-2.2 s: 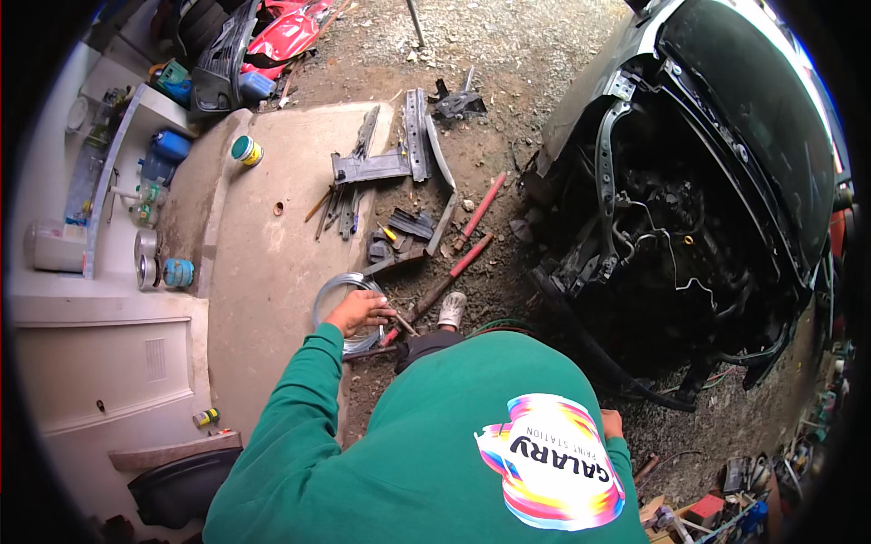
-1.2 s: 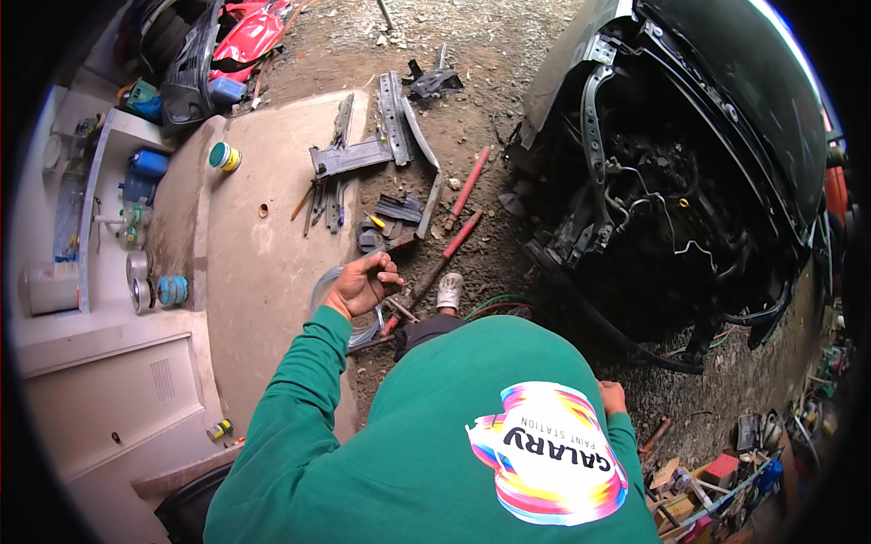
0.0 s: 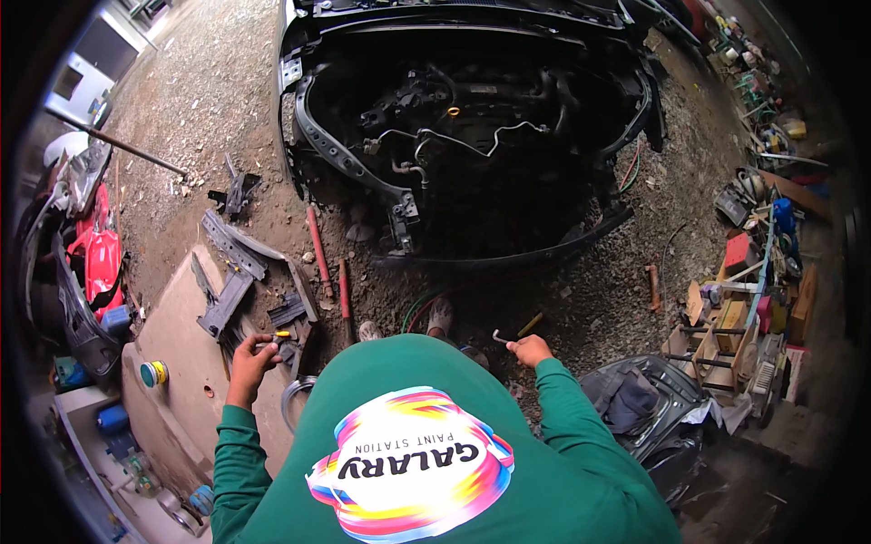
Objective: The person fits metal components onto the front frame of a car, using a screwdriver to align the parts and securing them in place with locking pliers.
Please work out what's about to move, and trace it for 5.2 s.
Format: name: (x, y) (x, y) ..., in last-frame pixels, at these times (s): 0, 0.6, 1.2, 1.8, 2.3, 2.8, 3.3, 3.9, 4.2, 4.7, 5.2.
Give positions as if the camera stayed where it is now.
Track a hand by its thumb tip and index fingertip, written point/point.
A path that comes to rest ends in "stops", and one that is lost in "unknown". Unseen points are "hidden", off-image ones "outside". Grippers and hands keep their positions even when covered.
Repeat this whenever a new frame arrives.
small bent metal strip: (501, 339) (511, 332) (512, 329) (516, 348) (515, 339) (523, 333) (521, 324) (529, 336) (532, 323) (516, 316) (461, 319)
left hand: (273, 345)/(271, 340) (539, 494)/(505, 264) (675, 440)/(712, 323) unknown
right hand: (508, 344)/(515, 352) (520, 337)/(525, 346) (521, 335)/(524, 345) (521, 354)/(525, 366) (521, 346)/(523, 356) (529, 338)/(532, 350) (529, 330)/(532, 341) (535, 340)/(538, 350) (540, 326)/(543, 335) (525, 322)/(531, 328) (472, 325)/(485, 331)

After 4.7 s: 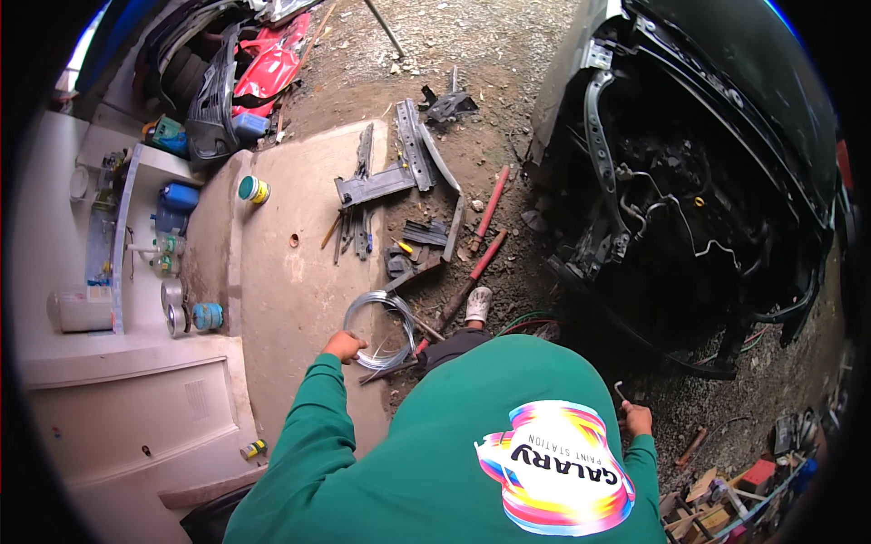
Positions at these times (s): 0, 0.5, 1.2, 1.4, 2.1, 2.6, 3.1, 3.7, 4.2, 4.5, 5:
small bent metal strip: (621, 392) (597, 365) (585, 369) (582, 370) (575, 391) (580, 386) (584, 393) (602, 415) (607, 430) (592, 419) (562, 397)
left hand: (368, 343)/(360, 342) (361, 292)/(357, 290) (363, 298)/(360, 297) (361, 293)/(358, 291) (363, 277)/(362, 276) (369, 274)/(368, 272) (380, 271)/(378, 270) (431, 263)/(427, 259) (546, 195)/(535, 198) (591, 142)/(579, 152) (600, 148)/(597, 153)
right hand: (624, 401)/(621, 409) (603, 377)/(605, 389) (598, 384)/(604, 397) (588, 382)/(596, 392) (579, 402)/(584, 412) (584, 400)/(588, 410) (589, 404)/(591, 415) (603, 414)/(602, 424) (609, 437)/(600, 445) (575, 426)/(563, 433) (561, 409)/(549, 416)

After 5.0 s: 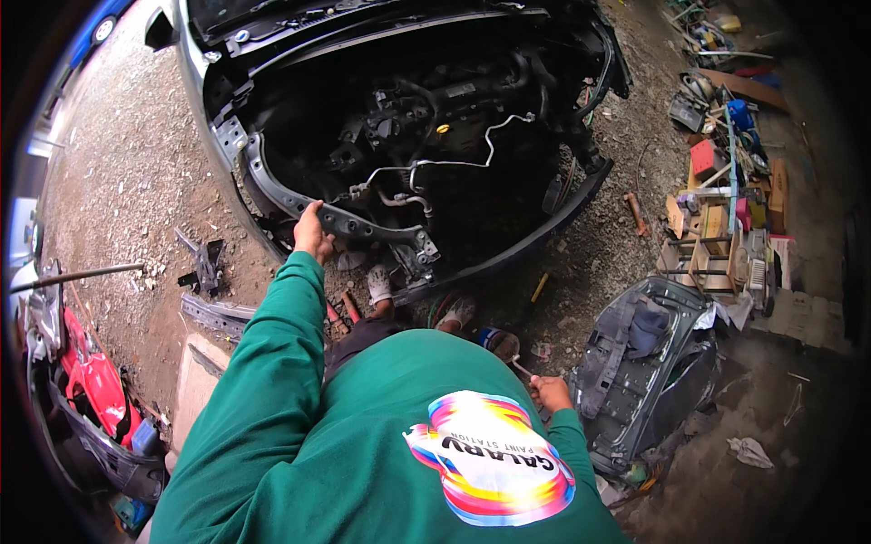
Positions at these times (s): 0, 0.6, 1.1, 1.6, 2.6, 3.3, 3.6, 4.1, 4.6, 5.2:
small bent metal strip: (521, 367) (515, 338) (509, 343) (535, 343) (516, 336) (541, 373) (533, 379) (540, 353) (532, 357) (410, 73)
left hand: (320, 199)/(322, 201) (319, 200)/(322, 208) (310, 204)/(311, 214) (305, 208)/(310, 214) (302, 248)/(300, 256) (422, 262)/(407, 265) (423, 261)/(410, 266) (429, 259)/(412, 260) (304, 78)/(294, 47) (315, 304)/(309, 300)
right hand: (530, 376)/(530, 386) (526, 346)/(525, 356) (519, 351)/(518, 361) (544, 352)/(542, 362) (528, 351)/(528, 359) (547, 385)/(547, 396) (540, 385)/(539, 394) (551, 365)/(551, 374) (539, 359)/(540, 368) (446, 79)/(442, 76)

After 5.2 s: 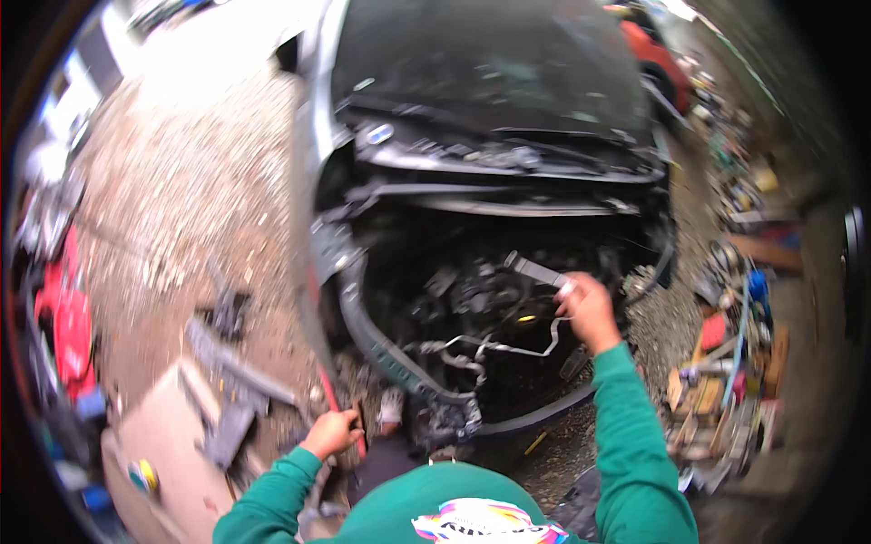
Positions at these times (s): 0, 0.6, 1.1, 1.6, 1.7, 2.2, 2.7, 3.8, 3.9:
small bent metal strip: (538, 271) (524, 186) hidden hidden hidden hidden hidden hidden hidden
left hand: (361, 430)/(355, 422) (376, 507)/(390, 516) (397, 477)/(394, 471) (489, 480)/(487, 473) (464, 501)/(459, 495) outside outside (241, 508)/(236, 506) (228, 488)/(224, 486)
right hand: (566, 293)/(563, 287) (537, 190)/(547, 187) (540, 385)/(532, 366) (552, 483)/(549, 474) (554, 482)/(553, 473) (550, 459)/(549, 454) (549, 464)/(548, 459) (375, 351)/(384, 322) (389, 315)/(395, 288)

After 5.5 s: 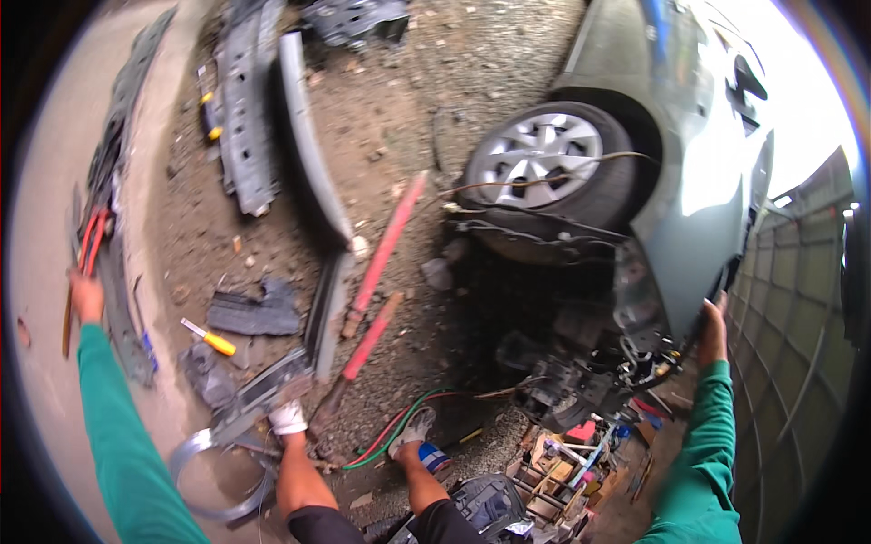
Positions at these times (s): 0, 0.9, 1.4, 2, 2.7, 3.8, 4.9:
long screwdriver: hidden (560, 481) (666, 484) (674, 442) (668, 443) (674, 435) hidden
left hand: (87, 270)/(80, 262) outside/(526, 525) (655, 507)/(643, 502) (663, 452)/(665, 442) (653, 454)/(652, 447) (656, 440)/(654, 435) (669, 441)/(669, 430)
right hand: (712, 300)/(718, 287) (707, 322)/(722, 291) (649, 508)/(659, 486) (671, 470)/(675, 449) (684, 466)/(678, 451) (697, 439)/(689, 434) (718, 432)/(705, 438)

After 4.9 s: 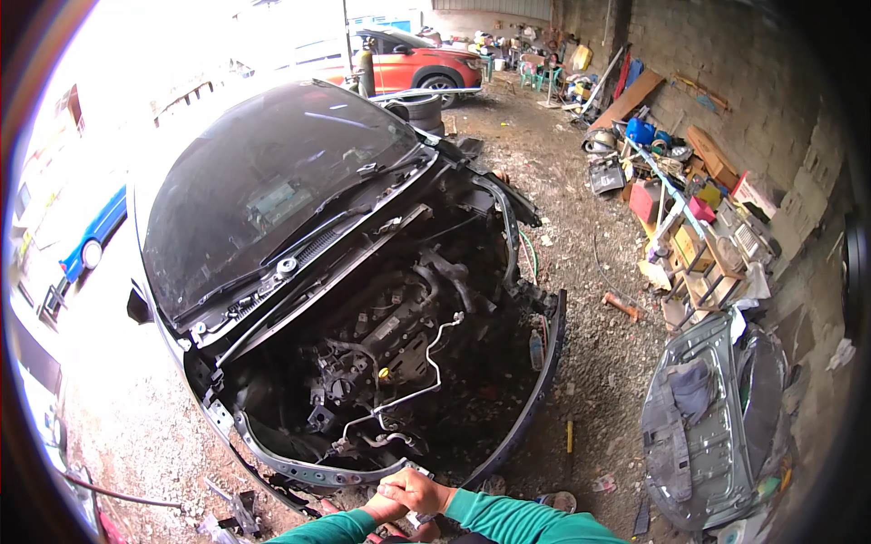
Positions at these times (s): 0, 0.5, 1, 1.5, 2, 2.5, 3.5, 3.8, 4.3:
long screwdriver: hidden hidden hidden hidden (430, 482) (426, 481) (417, 480) (411, 476) hidden
left hand: (423, 495)/(423, 481) (415, 476)/(414, 436) (438, 530)/(462, 501) (437, 527)/(442, 513) (423, 478)/(419, 479) (438, 512)/(453, 479) (422, 506)/(423, 493) (415, 489)/(413, 481) (416, 483)/(409, 479)
right hand: (380, 490)/(393, 498) (392, 488)/(394, 486) (387, 456)/(386, 445) (381, 491)/(374, 474) (385, 511)/(382, 502) (372, 513)/(368, 486) (382, 524)/(374, 515) (397, 527)/(385, 524) (408, 529)/(394, 524)

